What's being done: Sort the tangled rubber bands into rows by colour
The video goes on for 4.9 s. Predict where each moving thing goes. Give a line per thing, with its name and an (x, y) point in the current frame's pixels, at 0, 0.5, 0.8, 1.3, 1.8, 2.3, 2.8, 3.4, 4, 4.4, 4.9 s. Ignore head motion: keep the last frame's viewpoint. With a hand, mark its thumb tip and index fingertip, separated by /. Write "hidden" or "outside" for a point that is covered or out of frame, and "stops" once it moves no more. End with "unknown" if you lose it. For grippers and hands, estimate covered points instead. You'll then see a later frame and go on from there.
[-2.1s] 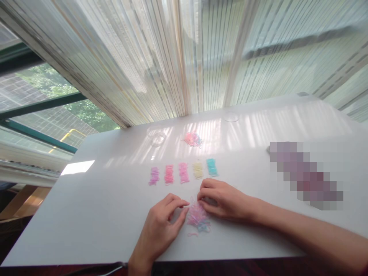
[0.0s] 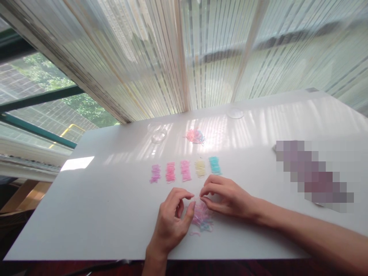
pink rubber band: (198, 198) (198, 200) (198, 200) (198, 201) (197, 200) (197, 200) (197, 203) (168, 182) (171, 183) hidden hidden
left hand: (191, 203)/(193, 199) (194, 202)/(195, 202) (194, 203)/(196, 202) (195, 203)/(197, 201) (192, 202)/(195, 201) (193, 202)/(195, 202) (190, 206)/(194, 207) (165, 183)/(166, 184) (169, 185)/(167, 185) (174, 196)/(177, 196) (187, 223)/(192, 224)
right hand: (204, 197)/(201, 200) (203, 198)/(201, 201) (203, 201)/(200, 201) (203, 201)/(199, 202) (203, 201)/(201, 201) (202, 203)/(200, 201) (203, 201)/(204, 204) (204, 200)/(204, 204) (205, 199)/(204, 203) (206, 199)/(201, 202) (204, 218)/(199, 213)

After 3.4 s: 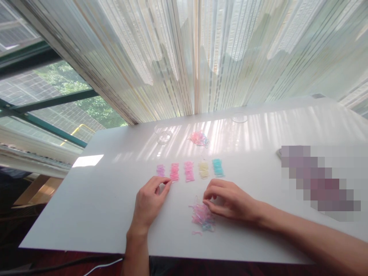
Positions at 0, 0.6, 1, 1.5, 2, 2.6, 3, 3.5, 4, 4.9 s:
light pink rubber band: hidden hidden hidden (195, 220) (201, 207) (200, 200) (201, 201) (200, 200) (199, 198) (192, 195)
left hand: (169, 182)/(170, 183) (173, 184)/(171, 185) (177, 195)/(180, 195) (190, 222)/(194, 223) (197, 211)/(202, 212) (194, 204)/(198, 203) (195, 206)/(198, 203) (193, 201)/(195, 201) (193, 202)/(196, 201) (186, 194)/(189, 196)
right hand: (207, 200)/(207, 204) (208, 199)/(207, 203) (209, 199)/(204, 202) (206, 217)/(201, 212) (205, 210)/(203, 210) (207, 201)/(206, 204) (207, 202)/(206, 204) (206, 200)/(204, 202) stops

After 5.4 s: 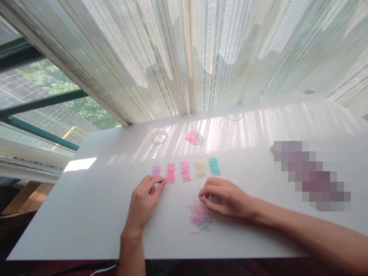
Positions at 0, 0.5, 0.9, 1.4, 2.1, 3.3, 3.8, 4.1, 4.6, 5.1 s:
light pink rubber band: (168, 180) (169, 180) (184, 179) (185, 179) (185, 180) hidden hidden hidden hidden hidden
left hand: (164, 182)/(166, 182) (165, 182)/(168, 182) (179, 180)/(182, 180) (180, 180)/(182, 181) (180, 181)/(182, 181) (182, 195)/(187, 192) (189, 211)/(195, 203) (188, 203)/(194, 196) (182, 210)/(188, 205) (180, 209)/(184, 214)
right hand: (203, 197)/(201, 201) (204, 197)/(201, 202) (203, 198)/(201, 202) (203, 198)/(201, 202) (203, 198)/(201, 203) (206, 197)/(199, 200) (205, 214)/(200, 211) (207, 209)/(201, 209) (208, 207)/(201, 209) (206, 208)/(195, 205)

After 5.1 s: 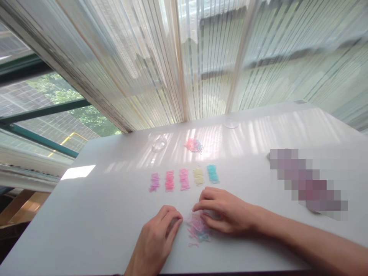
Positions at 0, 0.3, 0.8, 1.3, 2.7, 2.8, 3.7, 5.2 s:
purple rubber band: (184, 219) (191, 213) (196, 209) (196, 209) (198, 210) (197, 210) (197, 209) (197, 204)
left hand: (179, 218)/(182, 223) (185, 216)/(189, 218) (192, 212)/(192, 208) (192, 212)/(195, 212) (193, 213)/(196, 213) (192, 212)/(194, 213) (190, 210)/(193, 212) (192, 209)/(195, 208)
right hand: (205, 217)/(194, 214) (201, 218)/(195, 212) (201, 209)/(198, 211) (200, 210)/(197, 211) (202, 210)/(200, 214) (202, 210)/(201, 213) (202, 208)/(200, 212) (202, 206)/(198, 206)

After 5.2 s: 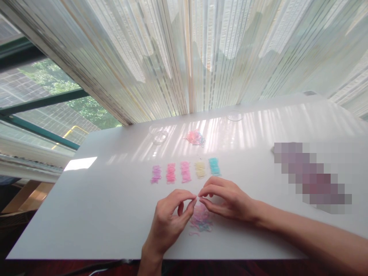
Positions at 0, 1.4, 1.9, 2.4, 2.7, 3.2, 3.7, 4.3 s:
purple rubber band: (198, 197) (166, 184) (177, 182) (153, 182) (153, 182) hidden hidden hidden
pink rubber band: (194, 234) (194, 234) (194, 234) (194, 234) (194, 234) (194, 234) (194, 234) (189, 225)
left hand: (192, 201)/(196, 201) (163, 187)/(164, 187) (172, 185)/(174, 184) (146, 184)/(148, 184) (148, 184)/(150, 184) (166, 202)/(170, 196) (182, 229)/(187, 224) (184, 225)/(188, 227)
right hand: (202, 199)/(199, 198) (203, 201)/(201, 206) (203, 202)/(201, 206) (203, 202)/(201, 207) (203, 202)/(201, 207) (204, 201)/(201, 206) (203, 217)/(197, 210) (202, 222)/(196, 212)

